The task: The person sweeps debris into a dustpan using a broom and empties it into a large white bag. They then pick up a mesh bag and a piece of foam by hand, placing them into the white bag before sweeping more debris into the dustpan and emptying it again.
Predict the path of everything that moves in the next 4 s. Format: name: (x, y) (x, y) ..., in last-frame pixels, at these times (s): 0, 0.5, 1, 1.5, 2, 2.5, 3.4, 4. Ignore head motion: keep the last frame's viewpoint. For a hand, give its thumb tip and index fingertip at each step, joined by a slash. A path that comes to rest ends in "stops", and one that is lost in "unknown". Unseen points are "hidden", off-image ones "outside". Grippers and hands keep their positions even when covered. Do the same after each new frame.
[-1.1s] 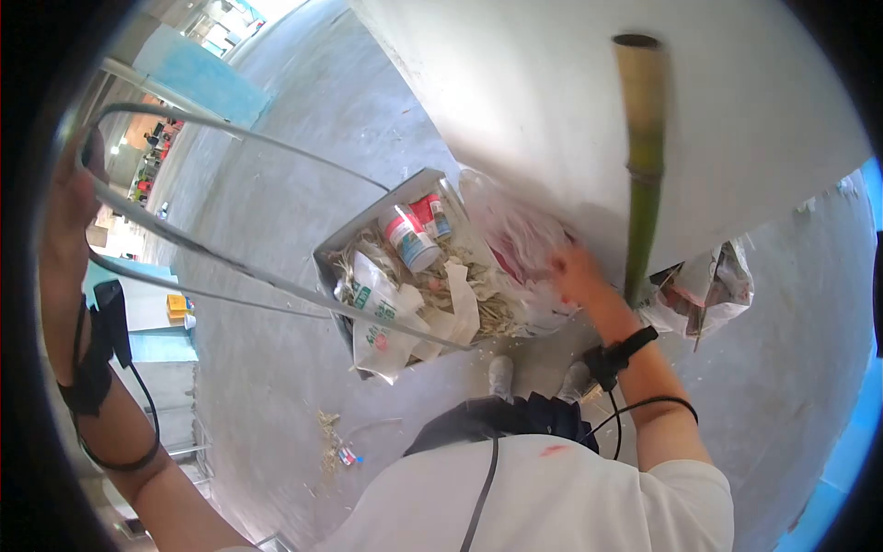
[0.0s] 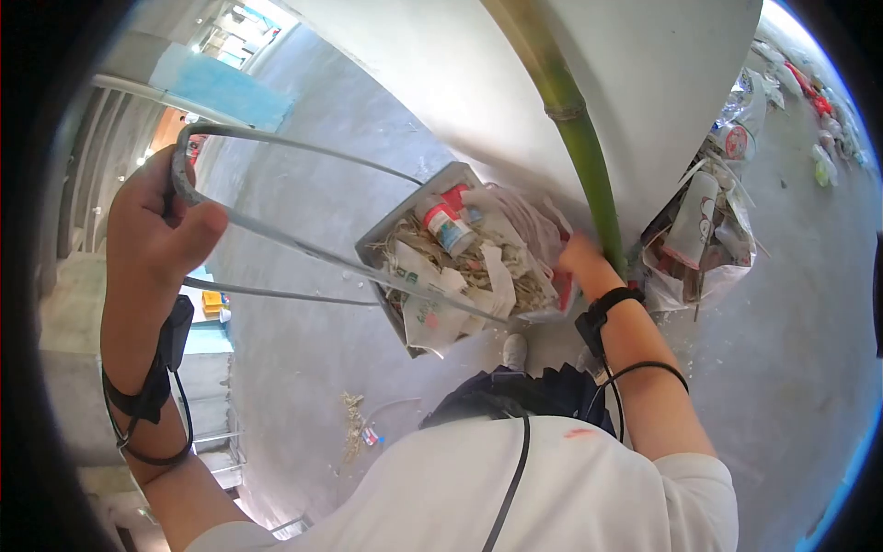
gray metal dustpan with long wire handle: (448, 262) (465, 263) (478, 257) (446, 244) (423, 248) (483, 261) (459, 260) (467, 237)
thin white plastic bag with red print: (535, 241) (549, 250) (549, 242) (538, 250) (539, 255) (541, 249) (554, 251) (550, 279)
left hand: (221, 209)/(200, 184) (207, 164)/(207, 126) (135, 180)/(145, 233) (105, 236)/(123, 258) (132, 135)/(142, 162) unknown
right hand: (567, 255)/(573, 253) (570, 241)/(572, 240) (569, 236)/(569, 233) (546, 204)/(549, 201) (555, 211)/(564, 199) (558, 291)/(560, 287) (558, 289)/(562, 284) (570, 284)/(573, 269)

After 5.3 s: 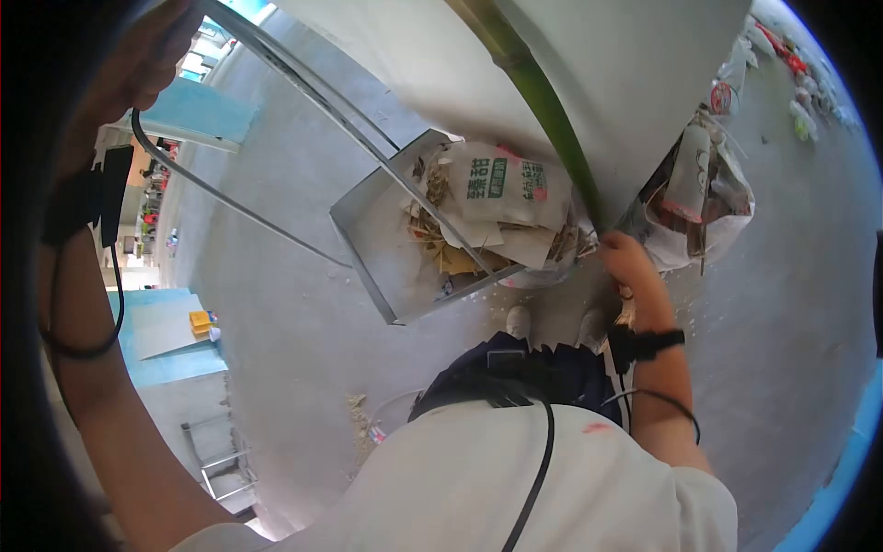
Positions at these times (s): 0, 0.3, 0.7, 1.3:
gray metal dustpan with long wire handle: (421, 230) (386, 239) (374, 230) (367, 234)
broom with green bamboo handle: (552, 121) (552, 121) (478, 153) (654, 197)
left hand: outside/(162, 48) outside/(178, 65) outside/(207, 59) (237, 40)/(208, 94)
right hand: (599, 237)/(601, 226) (554, 187)/(567, 167) (515, 178)/(526, 154) (641, 221)/(652, 205)

